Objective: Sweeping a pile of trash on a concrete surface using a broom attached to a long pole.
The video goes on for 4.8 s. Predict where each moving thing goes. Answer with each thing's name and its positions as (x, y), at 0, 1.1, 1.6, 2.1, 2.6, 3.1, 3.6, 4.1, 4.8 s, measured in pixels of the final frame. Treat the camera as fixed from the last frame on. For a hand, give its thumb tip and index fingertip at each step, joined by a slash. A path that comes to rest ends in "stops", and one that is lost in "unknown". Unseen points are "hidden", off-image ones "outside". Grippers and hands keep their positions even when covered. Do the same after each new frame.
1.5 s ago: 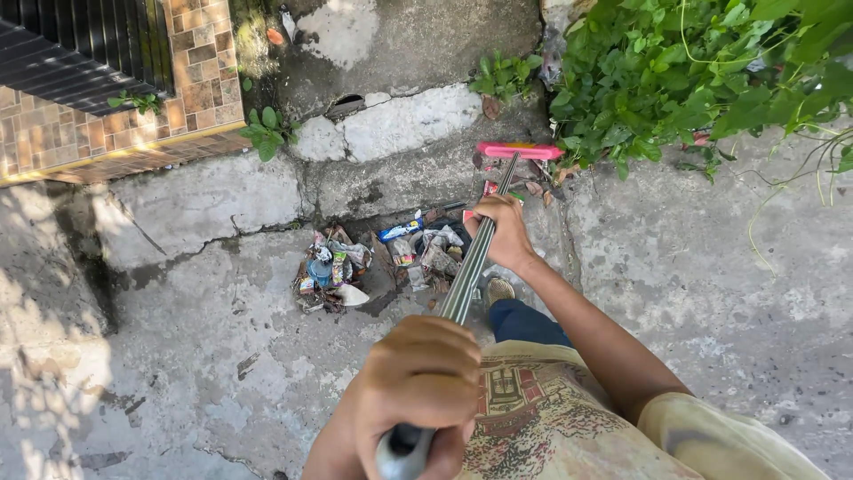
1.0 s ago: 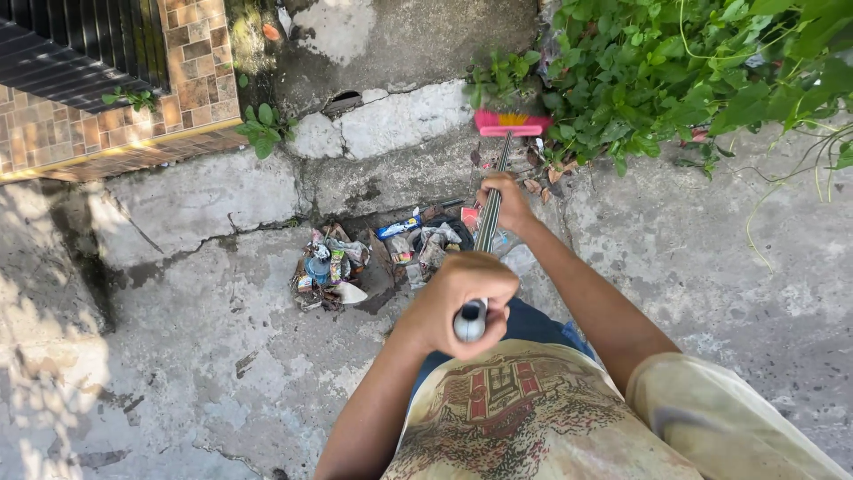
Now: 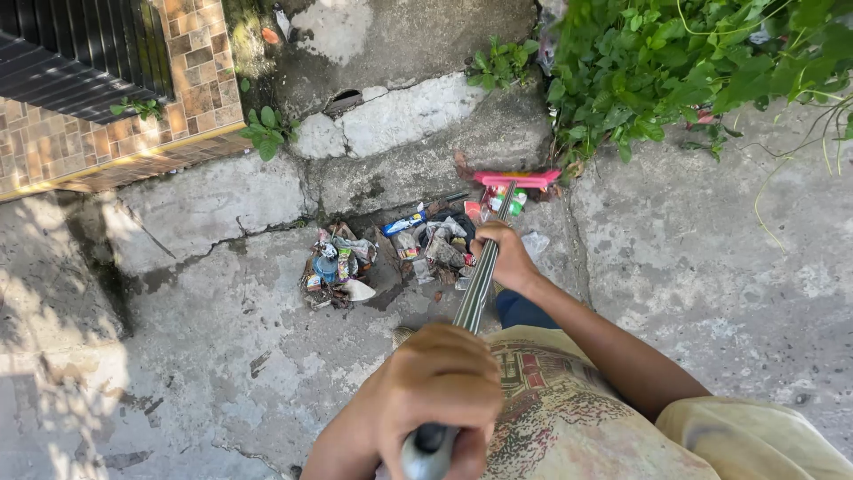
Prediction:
pink broom with striped pole: (514, 179) (525, 207) (471, 181) (510, 177) (522, 180) (545, 158) (550, 191) (593, 264) (610, 177)
left hand: (473, 432)/(458, 421) outside (478, 363)/(448, 365) outside/(494, 459) (517, 478)/(507, 448) (544, 393)/(529, 380) outside outside (540, 387)/(523, 378)
right hand: (476, 253)/(483, 256) (472, 280)/(482, 281) (441, 240)/(451, 239) (472, 247)/(484, 249) (493, 250)/(505, 257) (522, 217)/(527, 233) (485, 280)/(494, 277) (514, 315)/(520, 316) (532, 233)/(534, 234)

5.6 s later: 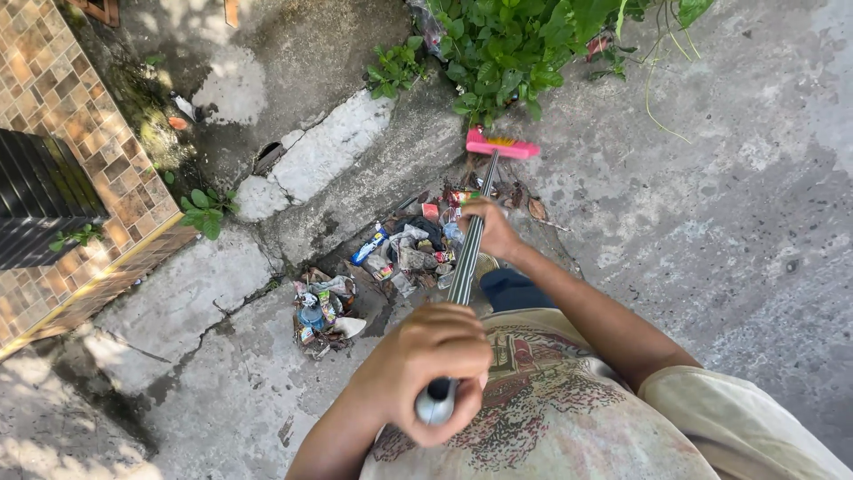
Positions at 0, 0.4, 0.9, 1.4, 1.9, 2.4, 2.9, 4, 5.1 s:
pink broom with striped pole: (500, 147) (523, 178) (479, 197) (438, 208) (437, 206) (425, 227) (437, 240) (375, 274) (393, 297)
pile of wrappers, plastic and leaves: (418, 247) (418, 247) (417, 249) (416, 238) (424, 235) (429, 261) (433, 267) (437, 272) (455, 255)
left hand: (468, 389)/(458, 385) (430, 476)/outside (461, 435)/(446, 432) outside (473, 402)/(452, 403) outside (474, 416)/(452, 419) outside outside
right hand: (461, 229)/(468, 231) (470, 278)/(471, 276) (456, 271)/(459, 269) (422, 307)/(431, 308) (445, 268)/(452, 266) (429, 301)/(440, 299) (448, 299)/(455, 293) (401, 339)/(411, 331) (394, 382)/(413, 376)

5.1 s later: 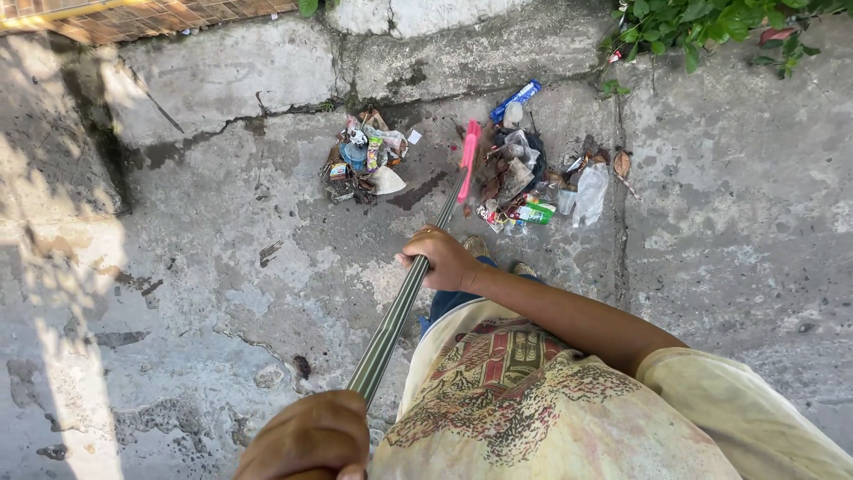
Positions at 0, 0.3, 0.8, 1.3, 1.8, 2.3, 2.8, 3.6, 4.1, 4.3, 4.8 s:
pink broom with striped pole: (468, 161) (436, 187) (403, 179) (267, 185) (84, 196) (177, 180) (240, 172) (183, 191) (200, 158) (160, 178) (206, 159)
pile of wrappers, plastic and leaves: (513, 169) (503, 166) (463, 162) (418, 162) (418, 162) (418, 162) (418, 162) (342, 152) (118, 134) stops
small pile of wrappers with blue lid: (364, 159) (364, 159) (364, 159) (364, 159) (364, 159) (234, 160) (267, 150) (250, 145) (85, 128) stops
left hand: (370, 449)/(336, 465) (426, 332)/(410, 352) outside outside outside (88, 264)/(65, 289) (114, 278)/(90, 304) (125, 272)/(101, 297) outside (47, 305)/(24, 341) outside
right hand: (401, 260)/(421, 264) (402, 257)/(416, 260) (369, 274)/(387, 276) (265, 294)/(284, 294) (159, 277)/(182, 275) (220, 229)/(239, 231) (256, 231)/(278, 234) (231, 251)/(250, 248) (229, 266)/(244, 266) (205, 251)/(228, 250) (234, 264)/(248, 262)

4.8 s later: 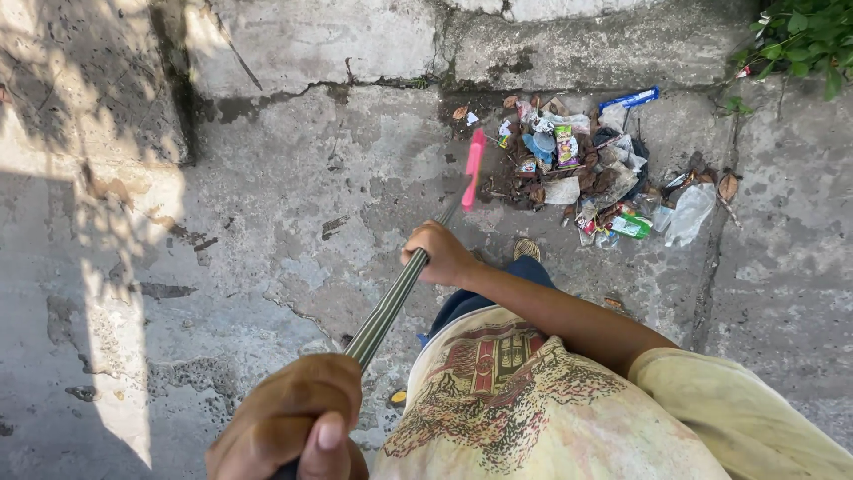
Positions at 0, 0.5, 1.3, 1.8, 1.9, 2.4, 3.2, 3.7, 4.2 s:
pink broom with striped pole: (473, 169) (493, 194) (532, 186) (591, 200) (604, 198) (503, 176) (485, 168) (588, 187) (439, 140)
pile of wrappers, plastic and leaves: (596, 168) (605, 181) (639, 177) (668, 185) (685, 184) (722, 185) (722, 185) (706, 172) (645, 150)
small pile of wrappers with blue lid: (542, 152) (553, 165) (590, 160) (636, 157) (650, 153) (687, 155) (687, 155) (665, 143) (615, 121)
left hand: (333, 404)/(320, 435) (382, 315)/(364, 350) (424, 279)/(411, 302) (438, 295)/(424, 311) (432, 297)/(418, 316) (398, 411)/(366, 432) (426, 331)/(401, 372) (460, 292)/(440, 311) (432, 271)/(397, 290)
right hand: (406, 263)/(420, 263) (434, 258)/(438, 259) (465, 244)/(466, 241) (499, 254)/(498, 251) (501, 253)/(499, 250) (416, 261)/(430, 262) (413, 243)/(436, 245) (491, 244)/(509, 248) (401, 214)/(419, 212)

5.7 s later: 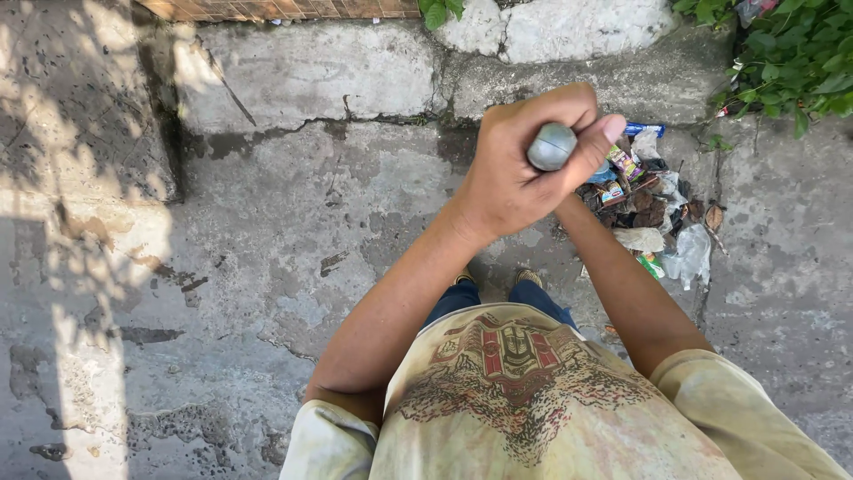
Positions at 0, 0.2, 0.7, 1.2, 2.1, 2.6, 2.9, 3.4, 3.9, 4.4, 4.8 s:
pink broom with striped pole: (552, 147) (507, 129) (558, 149) (537, 117) (557, 148) (647, 128) (597, 152) (577, 179) (550, 149) (578, 229) (634, 168)
pile of wrappers, plastic and leaves: (637, 200) (637, 200) (637, 200) (637, 200) (637, 200) (750, 199) (814, 208) stops
small pile of wrappers with blue lid: (609, 173) (609, 173) (609, 173) (609, 173) (609, 173) (708, 170) (756, 179) stops
left hand: (618, 129)/(568, 153) (599, 88)/(548, 139) (644, 136)/(594, 147) (705, 178)/(652, 191) (712, 221)/(662, 218) (736, 172)/(669, 196) (799, 236)/(692, 252) (666, 221)/(630, 229) (738, 223)/(708, 225) (711, 219)/(677, 224) (700, 248)/(662, 286)
right hand: (488, 226)/(497, 223) (508, 243)/(517, 238) (540, 255)/(548, 248) (532, 187)/(541, 180) (534, 190)/(538, 165) (539, 169)/(548, 167) (512, 193)/(514, 184) (522, 192)/(526, 184) (511, 189)/(517, 184) (538, 214)/(548, 212) (523, 212)/(539, 219)

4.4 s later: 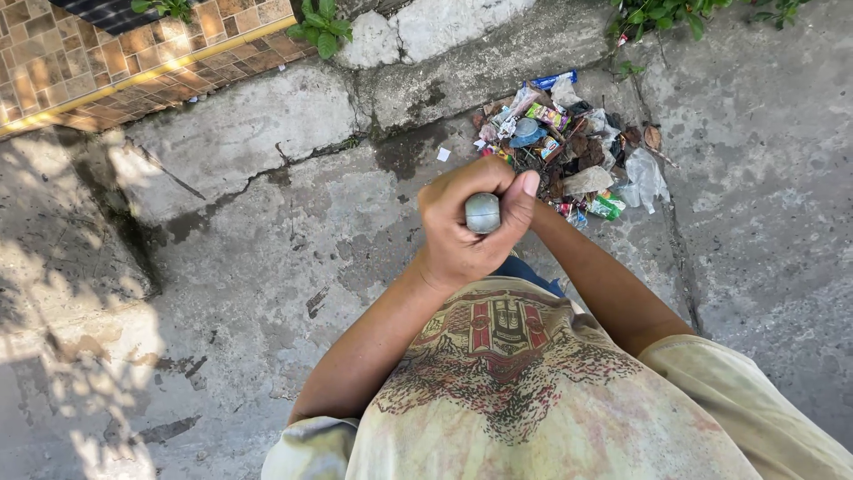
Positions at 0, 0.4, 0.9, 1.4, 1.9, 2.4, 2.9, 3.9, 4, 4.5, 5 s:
pink broom with striped pole: (482, 212) (490, 145) (497, 131) (498, 127) (543, 154) (475, 190) (544, 163) (507, 161) (501, 182) (555, 202) (600, 212)
pile of wrappers, plastic and leaves: (568, 149) (568, 149) (586, 151) (636, 121) (618, 137) (630, 135) (617, 138) (598, 134) (598, 134) (615, 150) (716, 172)
small pile of wrappers with blue lid: (532, 135) (532, 135) (544, 135) (611, 105) (596, 120) (604, 122) (585, 122) (566, 117) stops
left hand: (532, 180)/(505, 195) (431, 237)/(412, 282) (483, 168)/(461, 184) (452, 220)/(423, 252) (514, 208)/(490, 221) (518, 253)/(491, 262) (445, 296)/(432, 321) (495, 329)/(467, 352) (517, 332)/(490, 355) (563, 288)/(547, 305) (673, 440)/(633, 444)
right hand: (466, 204)/(475, 198) (445, 208)/(463, 209) (459, 180)/(469, 176) (431, 188)/(443, 190) (490, 206)/(502, 203) (449, 252)/(462, 241) (475, 228)/(477, 218) (449, 233)/(467, 229) (444, 256)/(463, 249) (518, 259)/(529, 256) (546, 296)/(538, 288)

